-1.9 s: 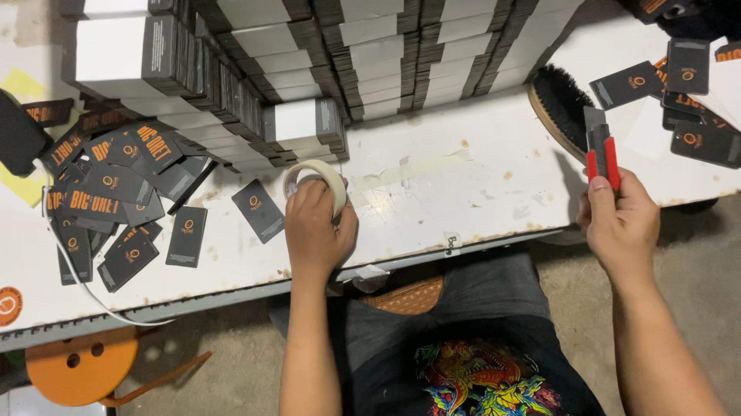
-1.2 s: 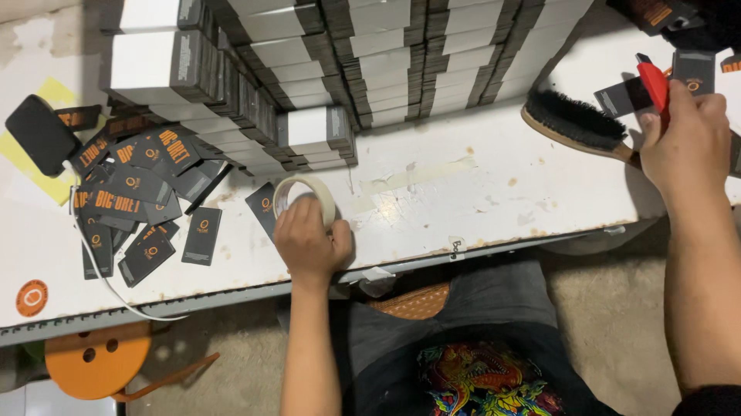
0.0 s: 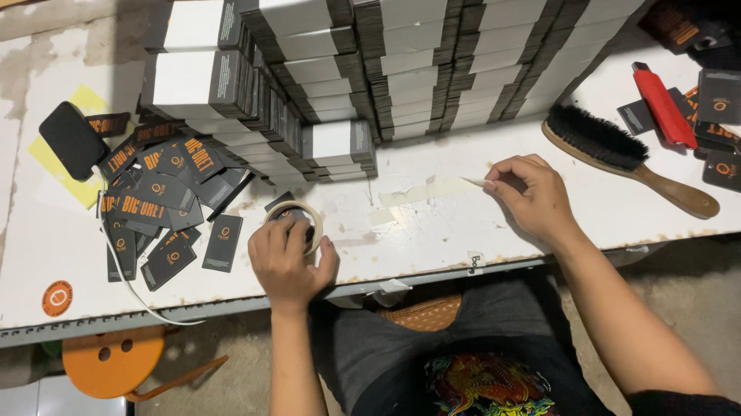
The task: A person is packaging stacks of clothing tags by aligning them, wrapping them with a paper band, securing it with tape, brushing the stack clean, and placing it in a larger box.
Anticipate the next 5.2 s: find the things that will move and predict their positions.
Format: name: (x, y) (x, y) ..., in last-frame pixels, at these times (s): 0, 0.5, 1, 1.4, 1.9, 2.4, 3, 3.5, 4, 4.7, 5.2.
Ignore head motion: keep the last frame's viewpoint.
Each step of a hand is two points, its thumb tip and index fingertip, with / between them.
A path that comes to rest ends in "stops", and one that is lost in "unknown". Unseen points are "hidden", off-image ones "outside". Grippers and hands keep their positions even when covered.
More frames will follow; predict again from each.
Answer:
small piece of masking tape: (475, 181) (496, 183) (458, 184) (475, 187) (482, 187) (477, 180) (478, 192) (482, 197) (501, 183) (523, 137) (520, 145)
left hand: (323, 237)/(309, 224) (483, 190)/(483, 175) (464, 188)/(464, 186) (467, 189)/(471, 186) (474, 190)/(478, 183) (471, 186)/(470, 180) (470, 194)/(472, 189) (473, 201)/(477, 198) (449, 182)/(450, 183) (424, 175)/(430, 180) (387, 167)/(398, 164)
right hand: (490, 182)/(489, 181) (496, 179)/(499, 176) (525, 166)/(529, 161) (540, 194)/(543, 188) (524, 185)/(526, 169) (475, 186)/(477, 177) (477, 196)/(479, 193) (483, 200)/(483, 199) (509, 186)/(508, 179) (525, 153)/(538, 126) (457, 188)/(456, 183)

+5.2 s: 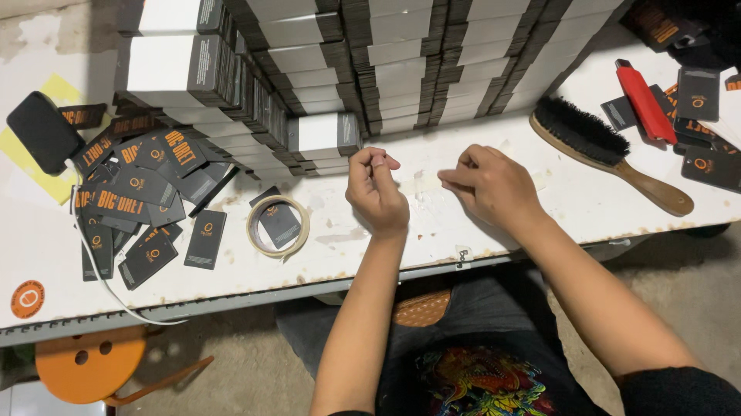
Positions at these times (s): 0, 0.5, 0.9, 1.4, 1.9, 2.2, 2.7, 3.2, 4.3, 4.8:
small piece of masking tape: (443, 180) (535, 181) (518, 187) (480, 194) (473, 195) (475, 193) (526, 169) stops
left hand: (377, 161)/(388, 157) (404, 159)/(413, 162) (470, 184)/(473, 172) (477, 201)/(476, 195) (468, 195)/(469, 196) (464, 190)/(467, 192) (392, 166)/(411, 175) (339, 186)/(347, 174) (385, 174)/(387, 175) (370, 175)/(382, 155)
right hand: (448, 183)/(446, 178) (545, 181)/(540, 166) (524, 182)/(523, 180) (481, 188)/(482, 191) (480, 192)/(478, 188) (483, 188)/(481, 185) (530, 169)/(533, 168) (538, 168)/(534, 175) (417, 178)/(413, 174) (397, 187)/(396, 186)

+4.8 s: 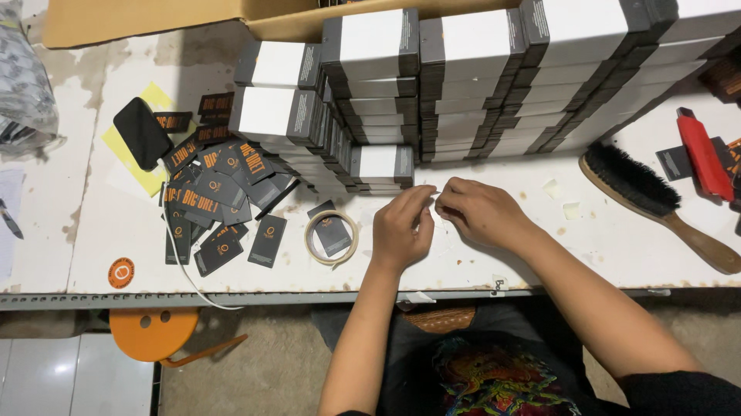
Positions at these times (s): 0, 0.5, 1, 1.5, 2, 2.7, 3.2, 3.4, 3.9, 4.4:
small piece of masking tape: (435, 196) (434, 182) (523, 183) (527, 166) (529, 184) (529, 184) (529, 184) (529, 184) (529, 184) hidden
small piece of masking tape: hidden hidden hidden (430, 209) (498, 239) (538, 249) (599, 240) (609, 228) (596, 241) (596, 241)
left hand: (423, 206)/(436, 189) (424, 213)/(427, 177) (429, 213)/(427, 176) (427, 204)/(425, 203) (490, 241)/(493, 238) (455, 237)/(460, 229) (432, 236)/(437, 237) (430, 236)/(435, 238) (444, 250)/(449, 253) (434, 240)/(439, 257)
right hand: (444, 215)/(443, 214) (438, 207)/(445, 211) (532, 182)/(526, 178) (529, 176)/(532, 160) (504, 243)/(504, 235) (536, 248)/(531, 248) (600, 241)/(609, 239) (621, 226)/(621, 228) (504, 257)/(505, 265) (463, 255)/(461, 263)

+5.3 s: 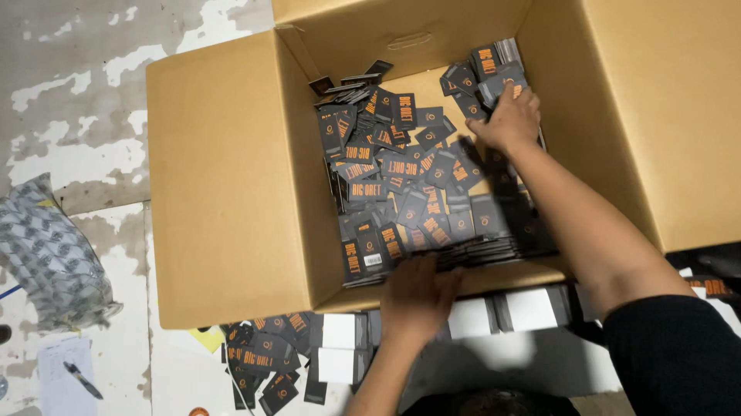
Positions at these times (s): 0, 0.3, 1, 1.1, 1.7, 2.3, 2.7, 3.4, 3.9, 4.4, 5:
thick stack of black and orange tags: (498, 67) (498, 58) (493, 76) (493, 82) (489, 84) (475, 123) (505, 150) (675, 333) (656, 285) (648, 286) (694, 294)
left hand: (459, 271)/(437, 274) (463, 270)/(437, 255) (466, 275)/(439, 259) (466, 275)/(439, 259) (465, 275)/(439, 260) (463, 269)/(438, 276) (457, 270)/(440, 255) (625, 388)/(611, 378) (652, 314)/(641, 329) (626, 283)/(592, 276) (663, 390)/(650, 386)
right hand: (467, 122)/(511, 81) (475, 68)/(529, 37) (474, 93)/(510, 61) (475, 99)/(507, 71) (479, 111)/(499, 71) (460, 147)/(478, 114) (490, 170)/(491, 172) (689, 345)/(658, 308) (624, 285)/(672, 282) (652, 282)/(713, 280) outside/(724, 317)

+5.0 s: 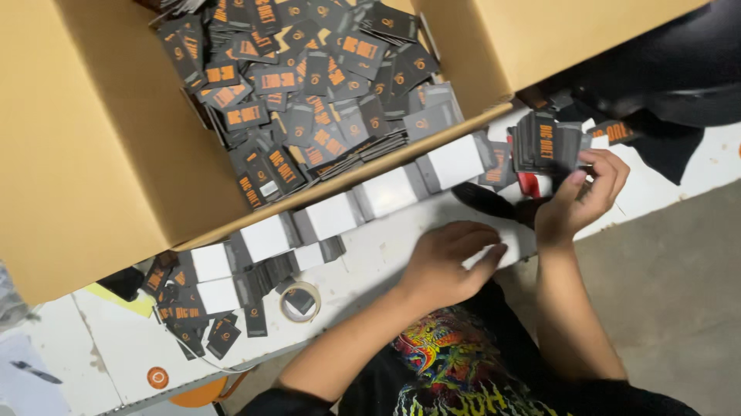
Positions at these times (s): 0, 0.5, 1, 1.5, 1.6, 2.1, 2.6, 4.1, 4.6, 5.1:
loose bunch of black and orange tags: hidden hidden hidden hidden (266, 155) (266, 155) (261, 154) (252, 151) (230, 83) (310, 184)
black tag with white barcode sticker: (262, 177) (262, 177) (262, 177) (262, 177) (262, 177) (262, 177) (262, 177) (267, 166) (266, 78) (345, 159)
left hand: (502, 246)/(497, 246) (173, 125)/(184, 127) (153, 23)/(185, 56) (184, 29)/(183, 58) (201, 42)/(180, 58) (226, 66)/(219, 66) (238, 128)/(243, 131) (257, 134)/(256, 143) (194, 65)/(174, 62) (300, 189)/(282, 163)
right hand: (585, 174)/(579, 161) (291, 39)/(298, 56) outside (190, 44)/(213, 11) (208, 72)/(194, 8) (356, 175)/(329, 162) (308, 173)/(309, 144) (252, 177)/(261, 158) (250, 98)/(285, 60) (335, 173)/(367, 130)

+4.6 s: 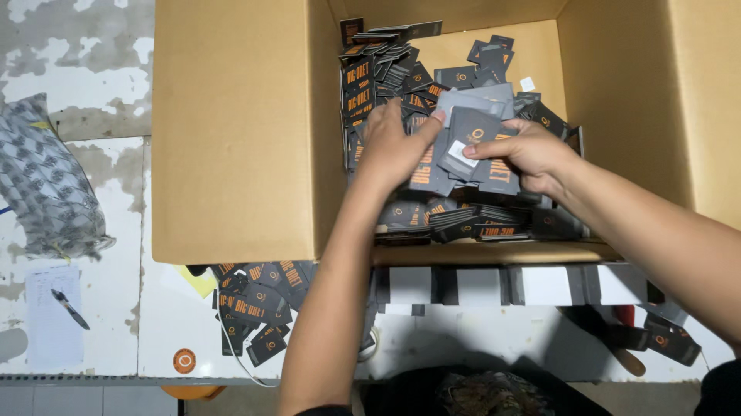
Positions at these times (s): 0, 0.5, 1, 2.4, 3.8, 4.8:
loose bunch of black and orange tags: (465, 144) (588, 283) (550, 393) (640, 317) (629, 310) (629, 310)
black tag with white barcode sticker: (471, 142) (580, 261) (548, 385) (667, 276) (486, 395) (509, 391)
left hand: (437, 117)/(396, 102) (571, 282)/(533, 243) (536, 394)/(520, 368) (617, 347)/(620, 324) outside (520, 412)/(521, 414)
right hand: (457, 156)/(483, 129) (567, 266)/(584, 230) (536, 390)/(548, 367) (665, 283)/(682, 282) (497, 399)/(496, 399) (518, 392)/(518, 396)

